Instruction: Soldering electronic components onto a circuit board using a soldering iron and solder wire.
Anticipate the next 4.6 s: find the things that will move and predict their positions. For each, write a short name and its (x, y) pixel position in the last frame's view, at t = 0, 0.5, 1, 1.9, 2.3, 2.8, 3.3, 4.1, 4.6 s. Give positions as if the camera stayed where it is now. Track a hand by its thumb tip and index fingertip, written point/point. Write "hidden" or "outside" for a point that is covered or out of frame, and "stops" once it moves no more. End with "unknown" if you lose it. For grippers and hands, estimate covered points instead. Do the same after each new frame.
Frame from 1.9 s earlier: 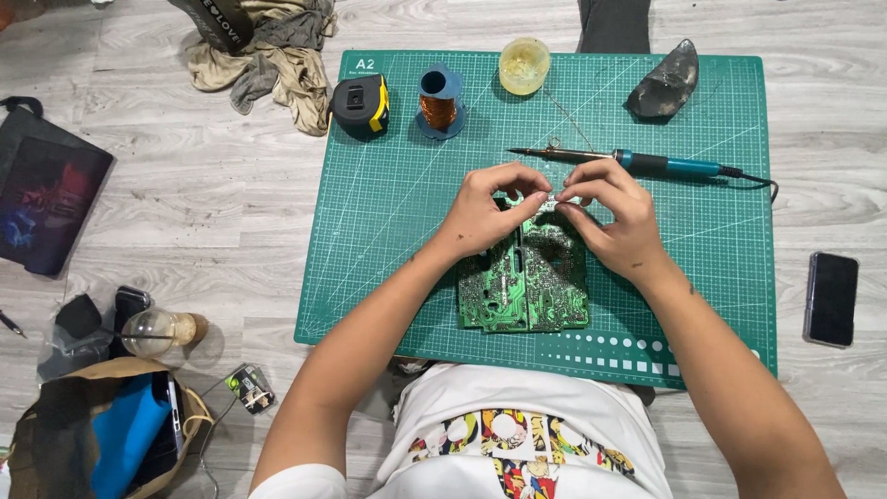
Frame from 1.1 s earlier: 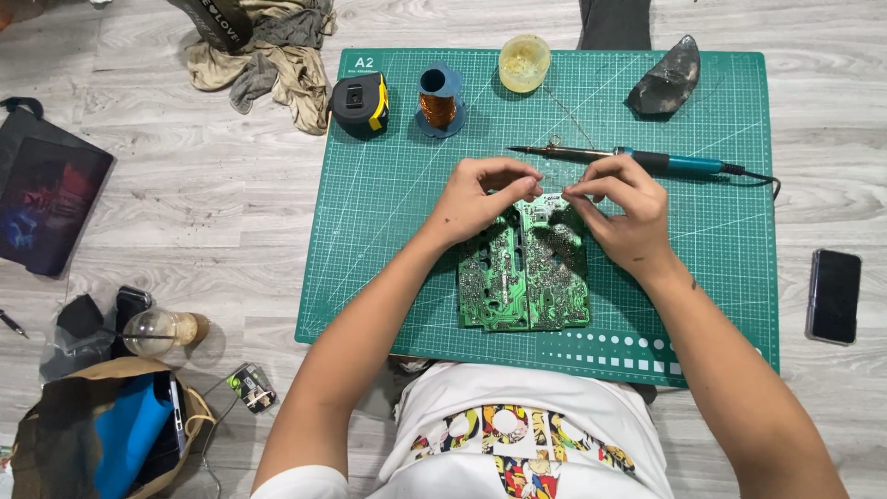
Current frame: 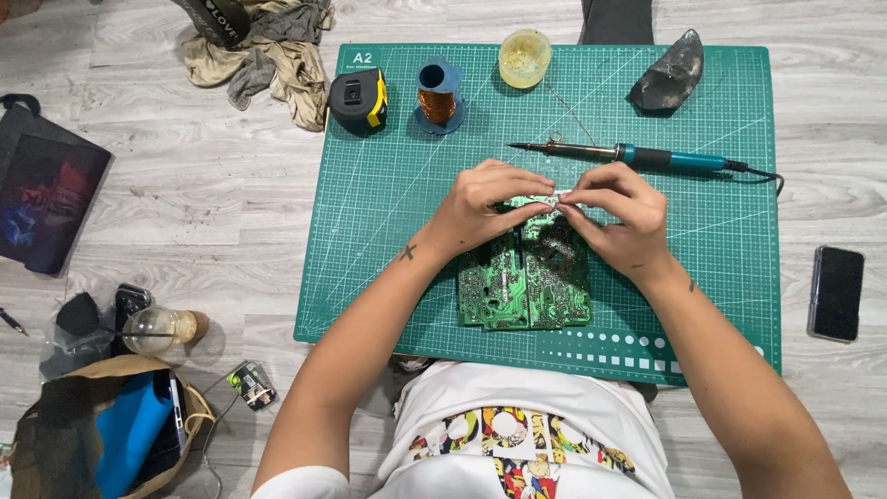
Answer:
teal-handled soldering iron: (628, 155) (628, 155) (628, 154) (635, 149) (673, 134) (713, 149) (691, 159) (683, 158) (684, 157)
short piece of thin solder wire: (557, 198) (540, 194) (526, 192) (520, 192) (523, 192) (521, 192) (523, 194) (523, 196) hidden
left hand: (547, 208)/(550, 194) (530, 195)/(533, 191) (518, 190)/(521, 186) (512, 192)/(515, 186) (513, 192)/(516, 186) (513, 192)/(516, 187) (514, 194)/(517, 188) (515, 197)/(516, 190) (471, 188)/(513, 155)
right hand: (565, 197)/(565, 194) (587, 178)/(587, 169) (620, 163)/(625, 133) (648, 165)/(653, 140) (689, 129)/(696, 114) (745, 119)/(762, 141) (698, 123)/(670, 156) (661, 136)/(651, 158) (662, 137)/(651, 157)

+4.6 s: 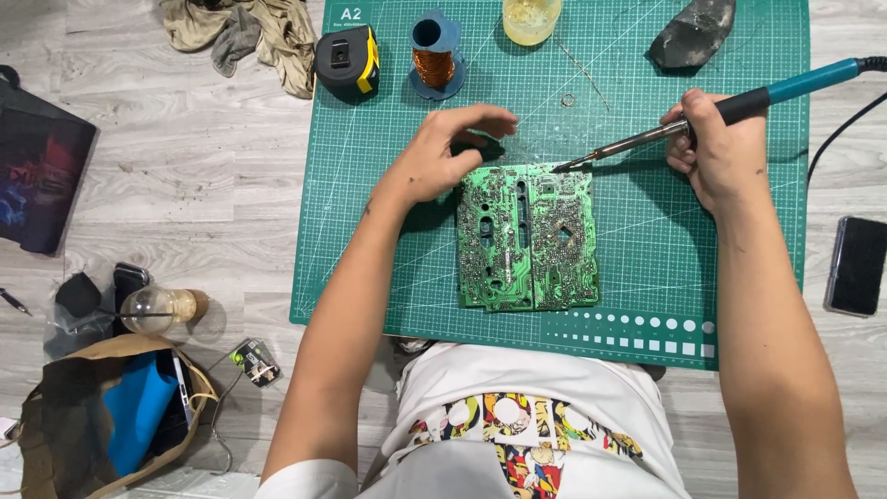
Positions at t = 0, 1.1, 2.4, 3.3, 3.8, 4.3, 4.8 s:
teal-handled soldering iron: (712, 116) (711, 115) (693, 129) (691, 130) stops
left hand: (468, 158)/(515, 119) (518, 168)/(522, 162) (512, 172)/(517, 166) stops
right hand: (687, 92)/(674, 116) (703, 83)/(682, 110) (671, 111)/(660, 126) (669, 110)/(658, 125) (667, 111)/(657, 128) (668, 112)/(659, 125) (665, 112)/(651, 127)

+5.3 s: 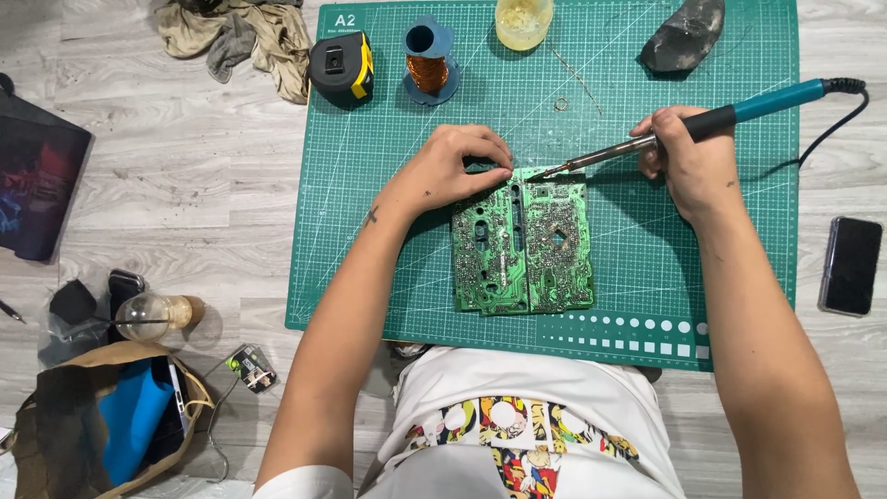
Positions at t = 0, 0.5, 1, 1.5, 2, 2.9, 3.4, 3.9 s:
right hand: (657, 112)/(641, 131) (661, 109)/(652, 129) (661, 108)/(645, 129) (660, 112)/(655, 123) (658, 109)/(644, 129) (666, 100)/(652, 121) stops

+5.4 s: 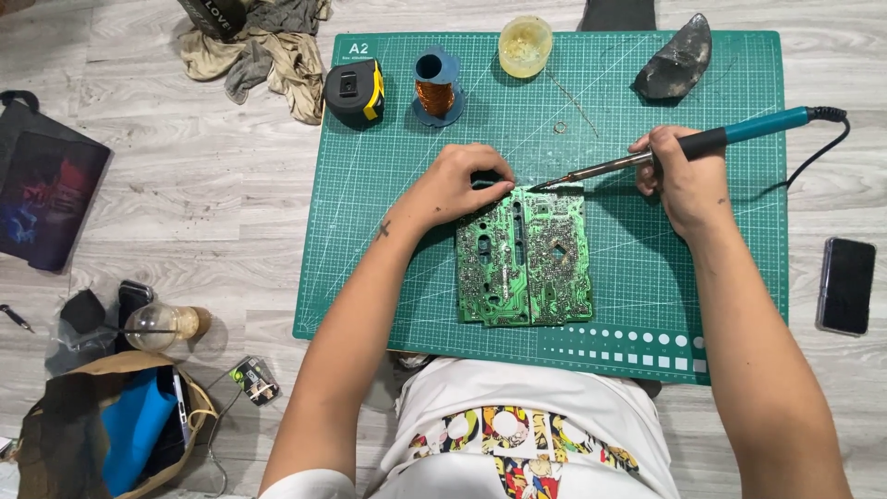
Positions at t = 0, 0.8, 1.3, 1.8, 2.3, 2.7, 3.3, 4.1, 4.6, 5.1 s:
teal-handled soldering iron: (674, 150) (673, 151) (672, 150) (676, 147) (679, 146) (678, 145) (678, 145) (679, 147) (678, 147) (691, 146)
right hand: (654, 129)/(640, 146) (651, 135)/(639, 149) (651, 135)/(638, 148) (661, 125)/(645, 143) (661, 121)/(647, 142) (662, 119)/(646, 141) (660, 123)/(646, 141) (659, 126)/(645, 144) (659, 127)/(646, 144) (687, 117)/(677, 134)

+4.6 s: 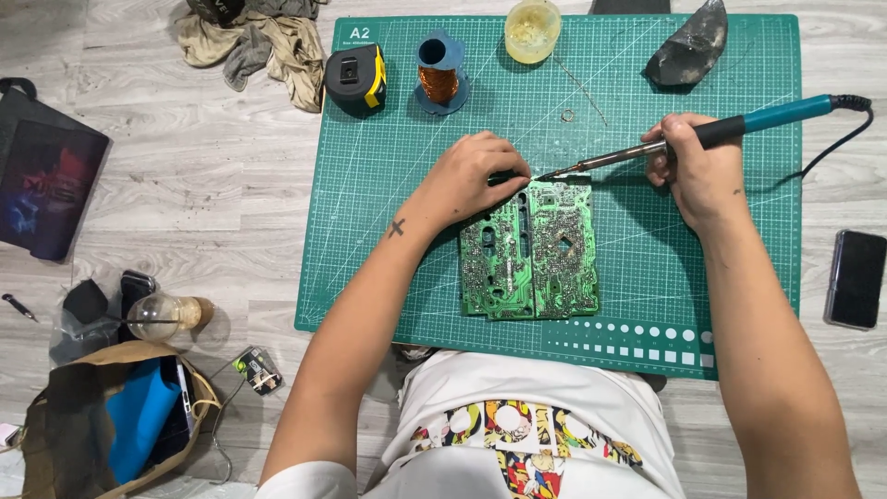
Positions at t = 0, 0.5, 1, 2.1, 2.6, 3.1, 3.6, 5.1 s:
teal-handled soldering iron: (687, 139) (702, 137) (688, 163) (702, 137) (697, 140) (686, 147) stops
left hand: (523, 183)/(524, 176) (521, 179)/(521, 174) (499, 171)/(497, 168) (499, 172)/(502, 164) (515, 188)/(511, 187) (517, 187)/(512, 186) (517, 187)/(513, 184) (520, 185)/(519, 182)
right hand: (669, 117)/(655, 135) (698, 107)/(687, 125) (710, 123)/(673, 161) (725, 104)/(690, 132) (712, 108)/(681, 136) (666, 128)/(656, 142) (660, 134)/(652, 144) (666, 129)/(661, 139)

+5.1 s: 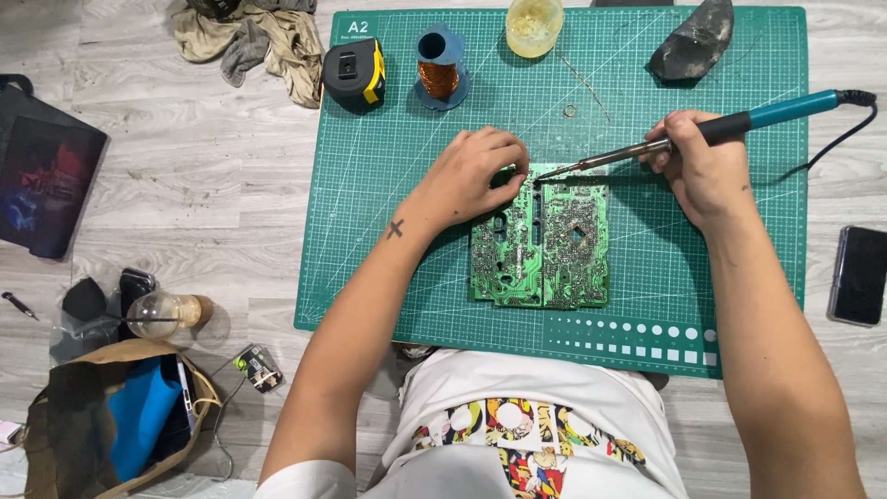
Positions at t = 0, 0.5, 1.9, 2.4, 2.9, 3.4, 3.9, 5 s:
left hand: (521, 177)/(519, 174) (518, 177)/(519, 172) (523, 174)/(521, 171) (521, 174)/(519, 171) (522, 175)/(521, 172) (510, 173)/(517, 162) (521, 175)/(517, 174) (539, 138)/(541, 140)
right hand: (672, 118)/(666, 129) (667, 119)/(661, 132) (669, 117)/(665, 131) (669, 118)/(664, 132) (666, 120)/(664, 132) (664, 122)/(656, 130) (670, 115)/(667, 125) (575, 148)/(573, 107)

